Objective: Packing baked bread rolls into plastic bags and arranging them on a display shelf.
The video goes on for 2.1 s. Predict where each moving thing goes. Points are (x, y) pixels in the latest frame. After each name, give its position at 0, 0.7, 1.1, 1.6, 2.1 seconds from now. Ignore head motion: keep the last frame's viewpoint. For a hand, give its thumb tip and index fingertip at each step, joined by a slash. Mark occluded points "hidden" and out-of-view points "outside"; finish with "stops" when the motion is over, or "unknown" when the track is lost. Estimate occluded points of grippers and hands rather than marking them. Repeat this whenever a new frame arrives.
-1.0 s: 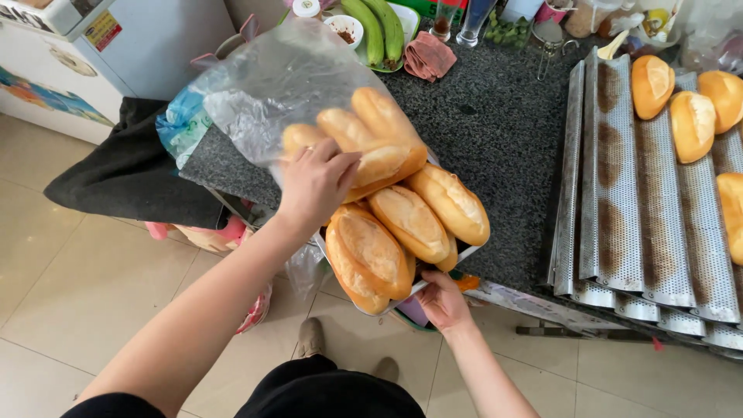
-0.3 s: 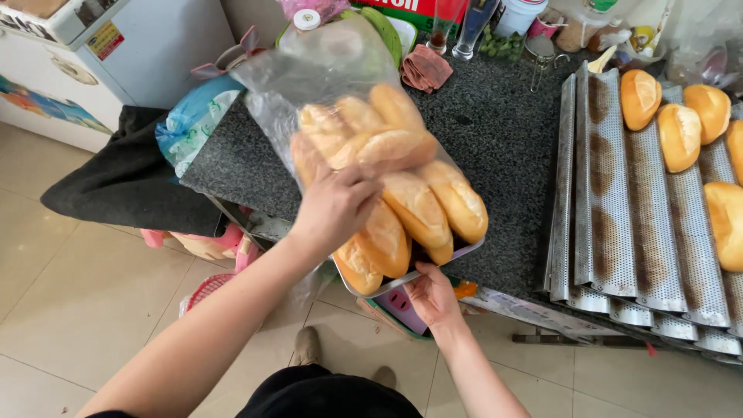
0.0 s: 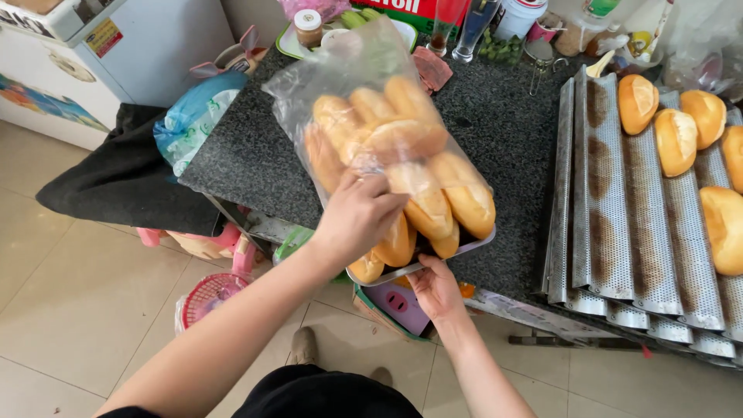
metal tray of bread rolls: (395, 180) (386, 167) (334, 137) (250, 135) outside
clear plastic bag: (374, 134) (391, 164) (351, 157) (273, 198) (47, 271)
left hand: (397, 216)/(405, 202) (430, 283)/(435, 271) (304, 317)/(261, 275) (231, 394)/(217, 348) outside
right hand: (424, 257)/(426, 246) (424, 232)/(408, 223) (380, 220)/(372, 213) (301, 216)/(298, 198) (102, 309)/(99, 275)

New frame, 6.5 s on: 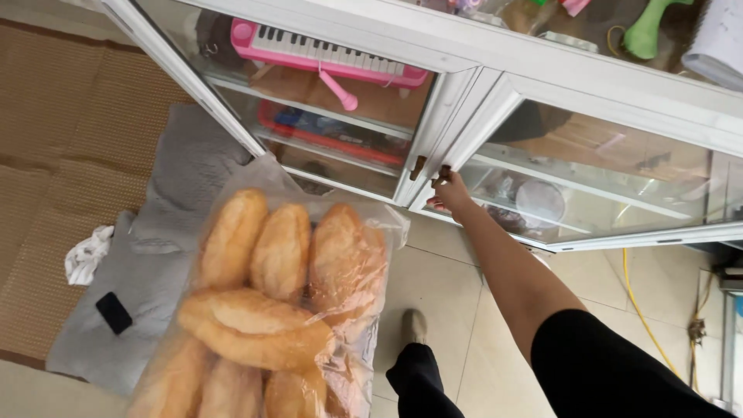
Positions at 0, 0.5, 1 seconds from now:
aluminium-framed glass cabinet door: (598, 174) (662, 281) (696, 379)
right hand: (432, 186)/(436, 179) (485, 344)/(508, 346) (510, 407)/(535, 402)

